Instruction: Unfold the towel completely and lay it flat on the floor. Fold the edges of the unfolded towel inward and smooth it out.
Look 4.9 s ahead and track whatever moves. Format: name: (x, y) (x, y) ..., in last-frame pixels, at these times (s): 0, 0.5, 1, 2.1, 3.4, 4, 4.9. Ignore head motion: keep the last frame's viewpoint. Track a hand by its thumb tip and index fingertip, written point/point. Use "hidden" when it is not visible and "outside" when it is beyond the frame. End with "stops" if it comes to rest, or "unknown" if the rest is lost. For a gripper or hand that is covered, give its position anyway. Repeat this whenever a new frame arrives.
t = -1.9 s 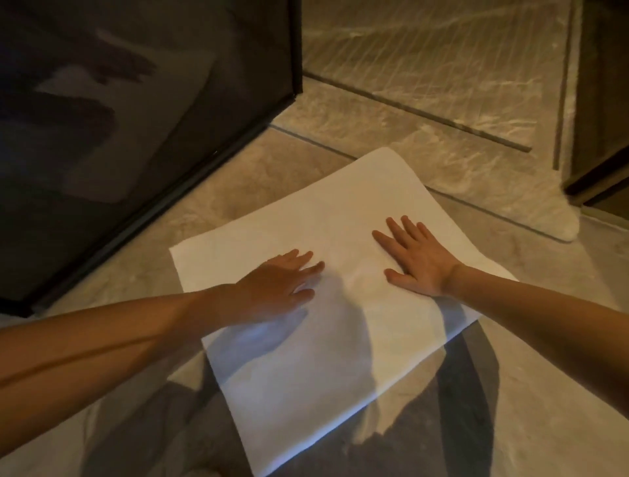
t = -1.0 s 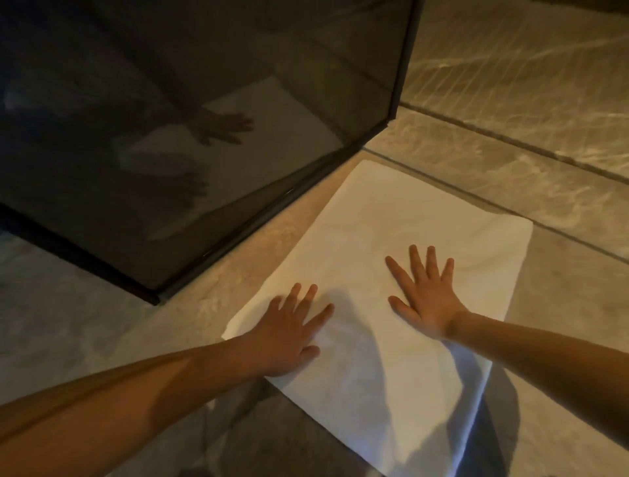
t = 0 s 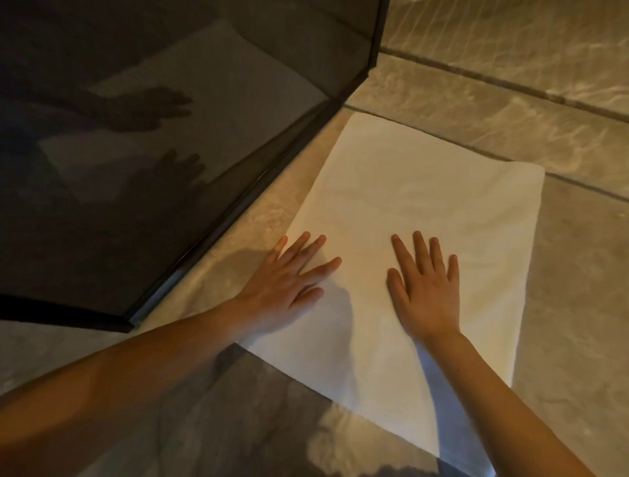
white towel: (405, 270) (405, 269) (405, 270) (412, 281) (518, 286) (520, 293) (493, 284)
left hand: (322, 285)/(337, 255) (296, 272)/(305, 238) (292, 268)/(303, 245) (335, 295)/(358, 246) outside outside (602, 347)/outside
right hand: (394, 270)/(398, 237) (337, 262)/(338, 231) (339, 226)/(335, 199) (385, 208)/(378, 162) outside outside outside

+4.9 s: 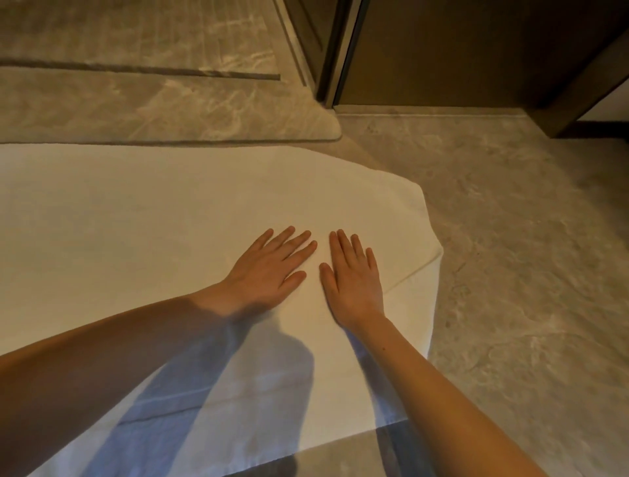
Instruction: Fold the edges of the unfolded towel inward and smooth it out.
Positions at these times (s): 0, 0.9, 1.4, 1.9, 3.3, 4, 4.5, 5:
white towel: (197, 268) (190, 259) (188, 257) (187, 261) (204, 255) (202, 251) (208, 258) (191, 276)
left hand: (303, 269)/(313, 237) (295, 234)/(300, 203) (295, 234)/(299, 204) (293, 239)/(306, 217) (292, 239)/(307, 219) (294, 243)/(305, 217) (309, 294)/(325, 259) (190, 258)/(194, 220)
right hand: (326, 263)/(335, 235) (361, 170)/(356, 175) (335, 225)/(343, 229) (335, 209)/(341, 213) (389, 133)/(406, 108) (332, 291)/(345, 263) (436, 334)/(448, 308) (206, 238)/(221, 207)

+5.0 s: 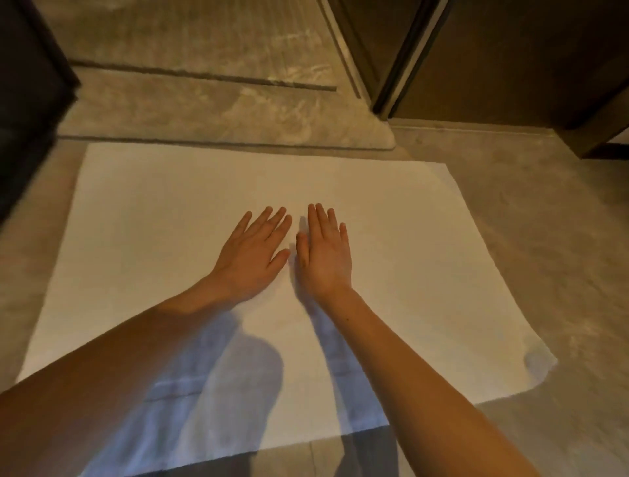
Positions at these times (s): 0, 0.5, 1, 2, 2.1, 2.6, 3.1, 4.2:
left hand: (285, 246)/(287, 215) (140, 211)/(129, 181) (125, 173)/(121, 144) (134, 230)/(122, 200) (116, 234)/(106, 204) (136, 270)/(135, 236) (88, 304)/(80, 265) (172, 395)/(167, 347)
right hand: (304, 230)/(313, 205) (174, 197)/(182, 171) (134, 173)/(137, 149) (131, 212)/(139, 186) (165, 219)/(170, 190) (181, 240)/(193, 211) (278, 266)/(286, 236) (157, 365)/(171, 318)

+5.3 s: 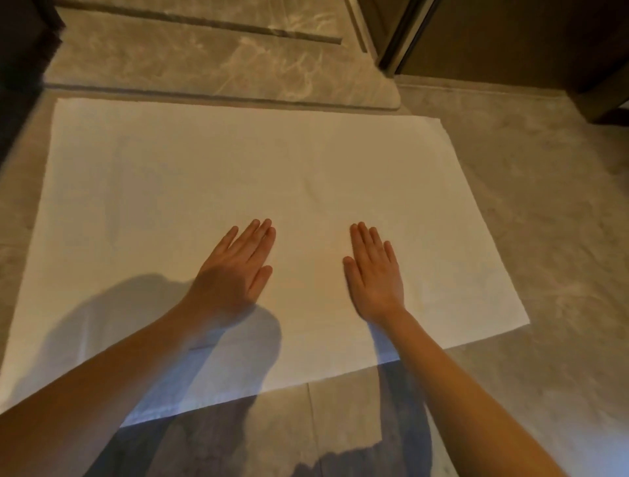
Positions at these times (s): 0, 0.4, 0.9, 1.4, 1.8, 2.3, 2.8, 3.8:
left hand: (264, 266)/(268, 233) (270, 228)/(273, 198) (268, 192)/(267, 161) (271, 175)/(271, 143) (263, 163)/(263, 137) stops
right hand: (350, 256)/(356, 228) (347, 226)/(353, 202) (383, 204)/(391, 183) (338, 175)/(346, 152) (344, 164)/(352, 142) (271, 139)/(272, 119) (367, 146)/(372, 126) (434, 230)/(446, 210)

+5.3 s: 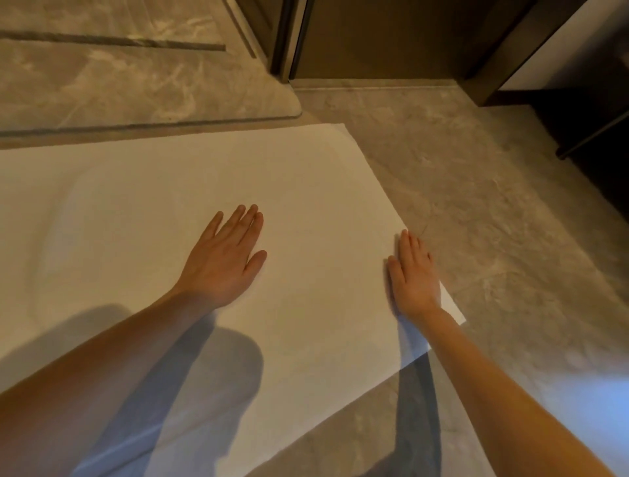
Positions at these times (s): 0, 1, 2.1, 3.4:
left hand: (263, 248)/(257, 211) (248, 238)/(236, 203) (69, 346)/(59, 297) (16, 276)/outside
right hand: (394, 255)/(406, 234) (308, 178)/(311, 157) (186, 305)/(188, 263) (103, 229)/(109, 194)

